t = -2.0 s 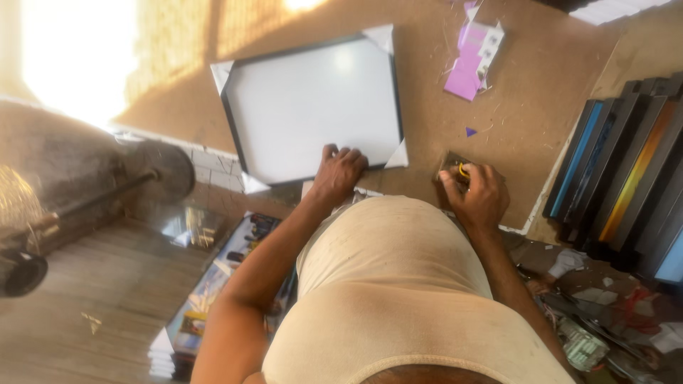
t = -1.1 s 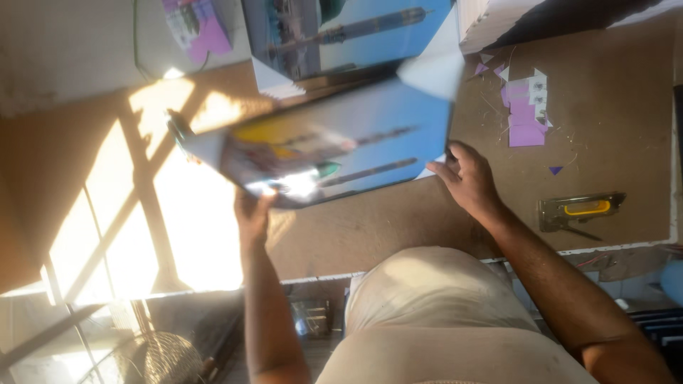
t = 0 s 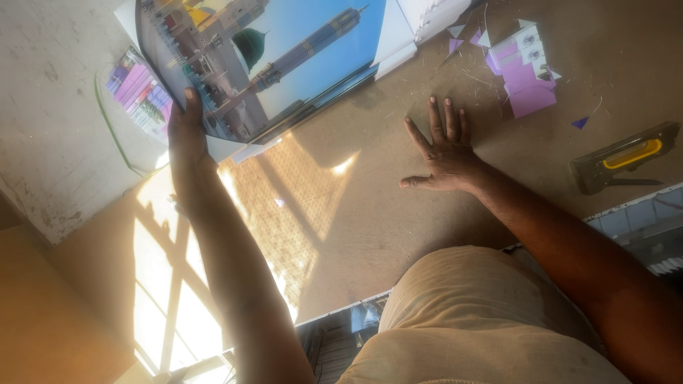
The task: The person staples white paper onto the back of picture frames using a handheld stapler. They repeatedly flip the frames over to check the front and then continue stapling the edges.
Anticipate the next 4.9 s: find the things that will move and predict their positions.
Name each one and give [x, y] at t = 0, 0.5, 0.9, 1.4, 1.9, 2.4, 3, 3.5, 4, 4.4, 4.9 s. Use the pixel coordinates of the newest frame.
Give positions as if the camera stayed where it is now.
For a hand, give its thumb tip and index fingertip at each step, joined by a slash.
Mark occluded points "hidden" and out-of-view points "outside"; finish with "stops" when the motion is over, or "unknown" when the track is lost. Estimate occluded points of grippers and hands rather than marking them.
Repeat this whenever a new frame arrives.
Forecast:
framed green-domed mosque picture: [267, 59] [267, 58] [266, 60] [284, 49] stops
framed clock tower picture: outside outside outside outside outside outside outside [402, 258] [418, 303] [424, 324] [397, 351]
left hand: [187, 91]/[192, 78] [189, 94]/[194, 77] [194, 92]/[194, 81] [252, 154]/[167, 111] [269, 161]/[196, 163] [361, 184]/[321, 161] [527, 182]/[509, 142] [321, 271]/[292, 261] [350, 342]/[348, 337] [364, 354]/[356, 341] [383, 369]/[378, 354]
right hand: [405, 187]/[409, 119] [400, 184]/[405, 117] [400, 189]/[405, 120] [400, 188]/[406, 119] [401, 180]/[414, 126] outside outside [555, 246]/[554, 218] [502, 114]/[508, 114] [503, 138]/[514, 122] [539, 125]/[529, 127]

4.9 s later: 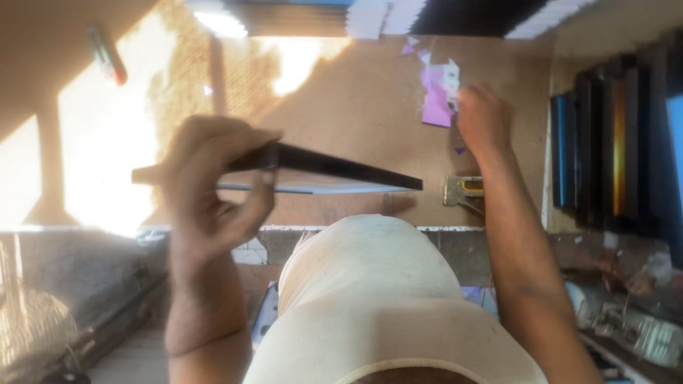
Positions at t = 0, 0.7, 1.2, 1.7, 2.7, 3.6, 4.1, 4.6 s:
framed clock tower picture: [288, 171] [299, 183] [420, 189] [353, 162] [306, 129] [293, 160] [299, 152] [303, 229]
metal stapler with yellow grip: [466, 191] [466, 191] [466, 191] [466, 191] [448, 190] [379, 187] [420, 190] [420, 190]
white paper corner piece: hidden [391, 174] [325, 181] [354, 175] [377, 171] [375, 174] [379, 185] [415, 209]
left hand: [269, 164]/[271, 136] [363, 187]/[338, 143] [337, 186]/[329, 171] unknown
right hand: [467, 98]/[460, 99] [411, 185]/[426, 163] [382, 189]/[378, 171] [356, 142]/[354, 140] [436, 198]/[443, 193] [389, 195]/[412, 191] [408, 127]/[419, 103] [423, 92]/[425, 91]

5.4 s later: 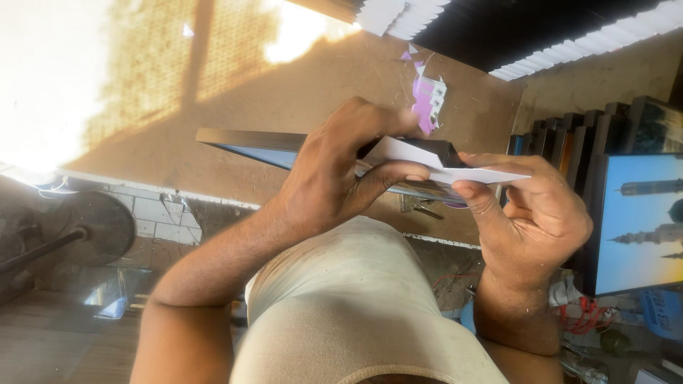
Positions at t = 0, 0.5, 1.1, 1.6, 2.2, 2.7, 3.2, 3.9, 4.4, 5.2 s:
framed clock tower picture: [320, 155] [329, 161] [323, 119] [279, 122] [278, 118] [283, 120] [284, 116] [248, 173] [238, 188] [329, 149]
metal stapler with yellow grip: [418, 203] [418, 203] [443, 184] [421, 199] [388, 178] [416, 177] [408, 190] stops
white paper corner piece: hidden hidden [446, 92] [348, 62] [354, 64] [353, 60] [343, 48] hidden hidden hidden
white paper corner piece: [438, 165] [445, 207] [405, 157] [367, 165] [367, 162] [367, 163] [394, 137] hidden hidden hidden
white paper corner piece: hidden hidden hidden hidden hidden hidden hidden [428, 188] [356, 180] [281, 138]
left hand: [425, 179]/[413, 127] [429, 228]/[430, 184] [391, 182]/[392, 150] [366, 182]/[361, 175] [369, 179]/[360, 168] [281, 186]/[272, 180] [226, 205]/[222, 195] [366, 223]/[359, 143] [352, 216]/[343, 197] [304, 176]/[317, 143]
right hand: [462, 180]/[484, 165] [466, 207]/[461, 193] [441, 184]/[456, 170] [410, 208]/[423, 202] [372, 182]/[387, 187] [401, 179]/[422, 177] [424, 124]/[427, 115] [442, 195]/[455, 176] [394, 212]/[413, 186] [401, 150]/[403, 159]

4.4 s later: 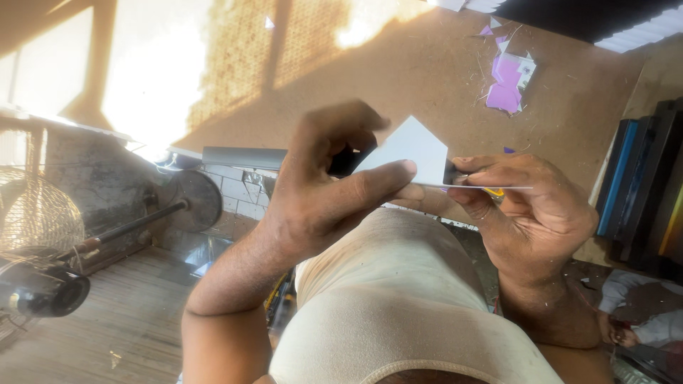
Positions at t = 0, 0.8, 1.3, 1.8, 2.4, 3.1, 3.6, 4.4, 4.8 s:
framed clock tower picture: [309, 165] [391, 135] [357, 100] [340, 118] [347, 109] hidden hidden [390, 142] [393, 146]
metal stapler with yellow grip: [493, 192] [493, 192] [486, 184] [441, 193] [443, 191] [491, 172] stops
white paper corner piece: hidden hidden [305, 41] [268, 68] [280, 65] hidden hidden hidden hidden
white paper corner piece: hidden hidden [403, 12] [365, 41] [383, 26] hidden hidden hidden hidden
white paper corner piece: [416, 160] [347, 124] [417, 162] [414, 178] [419, 174] hidden hidden [284, 106] [295, 105]
white paper corner piece: hidden hidden hidden hidden hidden hidden [543, 91] [494, 158] [482, 158]
left hand: [410, 194]/[402, 173] [367, 160]/[379, 127] [414, 173]/[410, 168] [412, 189]/[405, 181] [417, 189]/[412, 179] unknown
right hand: [455, 193]/[475, 167] [467, 136]/[469, 146] [462, 195]/[478, 184] [434, 199]/[448, 201] [424, 196]/[442, 203] [511, 82]/[510, 83] [553, 120]/[560, 112] [509, 183]/[533, 162] [502, 197]/[522, 175]

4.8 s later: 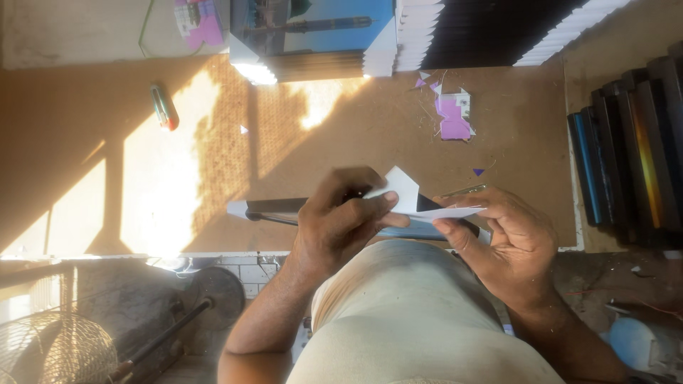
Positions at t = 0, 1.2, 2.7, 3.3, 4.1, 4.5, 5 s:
framed clock tower picture: [331, 213] [320, 179] [319, 196] [305, 174] [339, 24] outside outside
metal stapler with yellow grip: [465, 192] [449, 203] [457, 215] [516, 213] stops
white paper corner piece: hidden [255, 167] [245, 186] hidden hidden hidden hidden
white paper corner piece: [237, 209] [365, 113] [350, 128] hidden hidden hidden hidden
white paper corner piece: [411, 199] [389, 195] [392, 210] hidden hidden hidden hidden
left hand: [404, 224]/[390, 203] [389, 210]/[381, 202] [376, 228]/[369, 213] [290, 180]/[221, 193] [231, 13]/[235, 3] outside outside
right hand: [443, 227]/[450, 204] [436, 225]/[442, 203] [431, 225]/[451, 214] [385, 175]/[394, 159] [394, 181]/[426, 146] [388, 199]/[416, 151] [385, 200]/[412, 152]

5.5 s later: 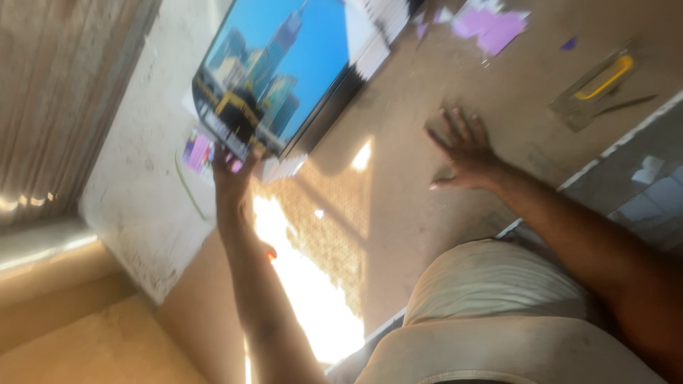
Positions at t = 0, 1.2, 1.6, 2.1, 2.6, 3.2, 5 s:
framed green-domed mosque picture: hidden outside outside [427, 249] [379, 295] [365, 308] [361, 243]
metal stapler with yellow grip: [594, 87] [594, 87] [594, 87] [594, 87] [594, 87] [594, 87] [478, 182]
white paper corner piece: hidden hidden hidden hidden [437, 89] [454, 244] [403, 257]
left hand: [261, 155]/[227, 133] [532, 127]/[487, 90] [488, 124]/[462, 92] [365, 286]/[355, 272] [361, 329]/[351, 321] [410, 295]/[371, 270] [419, 260]/[407, 260]
right hand: [433, 190]/[427, 129] outside outside [515, 195]/[501, 172] [443, 87]/[441, 87] [458, 247]/[462, 223] [484, 198]/[472, 175]

